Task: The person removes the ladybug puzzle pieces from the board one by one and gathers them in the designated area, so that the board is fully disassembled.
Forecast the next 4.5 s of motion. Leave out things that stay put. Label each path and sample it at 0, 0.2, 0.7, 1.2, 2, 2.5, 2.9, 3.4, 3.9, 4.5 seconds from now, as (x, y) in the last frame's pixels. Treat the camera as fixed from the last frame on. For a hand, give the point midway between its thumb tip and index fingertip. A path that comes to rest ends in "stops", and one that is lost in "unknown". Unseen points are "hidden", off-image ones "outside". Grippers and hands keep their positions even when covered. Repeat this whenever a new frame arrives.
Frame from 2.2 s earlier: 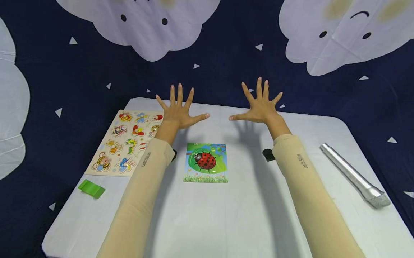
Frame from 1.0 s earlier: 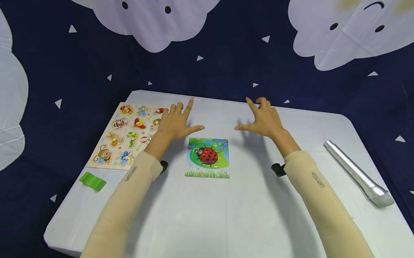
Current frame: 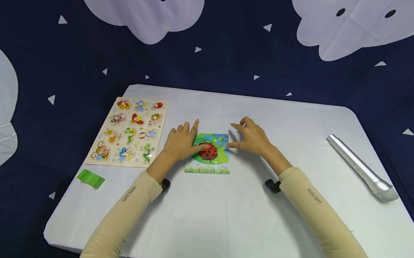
blue and green corner puzzle piece: (221, 140) (221, 140) (221, 140) (221, 140) (221, 140) (221, 140) (220, 140) (221, 140) (258, 139) (294, 149)
left hand: (203, 133) (206, 137) (210, 142) (212, 145) stops
right hand: (230, 135) (228, 139) (225, 144) (224, 145) (222, 144) (223, 144) (220, 144) (223, 142) (261, 141) (297, 151)

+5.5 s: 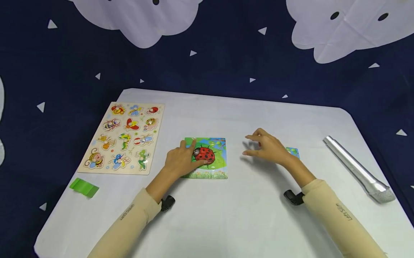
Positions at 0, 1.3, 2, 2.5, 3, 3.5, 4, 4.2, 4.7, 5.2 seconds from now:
blue, green and red edge puzzle piece: (206, 144) (206, 144) (204, 143) (209, 143) (251, 143) (267, 147) stops
left hand: (202, 151) (201, 151) (200, 151) (200, 151) (200, 151) (200, 151) (200, 151) (197, 151) (192, 152) (190, 152)
right hand: (245, 146) (208, 148) (205, 150) (212, 143) (251, 143) (269, 148) (268, 148) (261, 144) (215, 145) (198, 148)

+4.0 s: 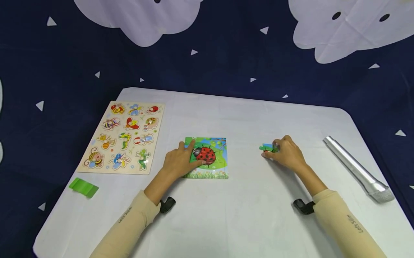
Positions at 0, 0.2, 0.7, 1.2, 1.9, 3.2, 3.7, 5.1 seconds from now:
green corner puzzle piece with ladybug eye: (190, 142) (190, 142) (190, 142) (190, 142) (190, 142) (194, 144) (229, 144) (245, 144)
left hand: (200, 151) (198, 151) (193, 152) (191, 152) (190, 151) (190, 151) (191, 152) (205, 161)
right hand: (269, 148) (262, 144) (216, 145) (199, 148) (198, 148) (198, 146) (231, 146) (222, 158)

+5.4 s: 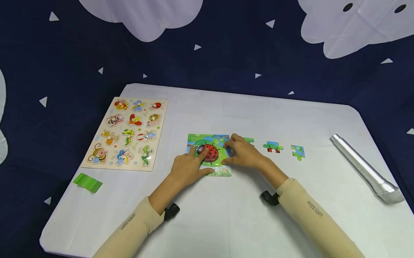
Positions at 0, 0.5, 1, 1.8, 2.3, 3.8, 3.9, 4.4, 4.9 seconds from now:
red and light green edge puzzle piece: (221, 154) (220, 153) (220, 152) (218, 153) (219, 152) (295, 169) (297, 169) stops
left hand: (211, 160) (211, 160) (211, 160) (211, 160) (211, 160) (211, 161) (211, 161) (208, 161) (201, 160)
right hand: (224, 157) (224, 156) (220, 155) (217, 154) (219, 152) (293, 169) (295, 170) (287, 168) (237, 158)

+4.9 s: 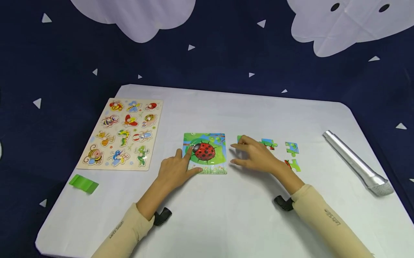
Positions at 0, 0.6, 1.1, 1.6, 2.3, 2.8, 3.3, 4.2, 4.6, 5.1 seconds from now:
red black-spotted puzzle piece: (205, 153) (205, 153) (205, 153) (205, 151) (213, 152) (245, 157) (264, 161) stops
right hand: (232, 155) (207, 152) (205, 152) (205, 151) (213, 154) (245, 159) (264, 162) (237, 156) (207, 153) (195, 154)

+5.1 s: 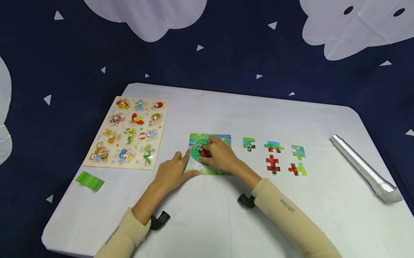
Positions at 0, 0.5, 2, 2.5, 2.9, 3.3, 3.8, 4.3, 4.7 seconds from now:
green leaf edge puzzle piece: (196, 153) (196, 153) (196, 153) (198, 152) (198, 152) (198, 153) (197, 153) (199, 151) (216, 152)
right hand: (201, 155) (200, 158) (200, 155) (202, 156) (202, 154) (202, 154) (202, 154) (206, 155) (221, 154)

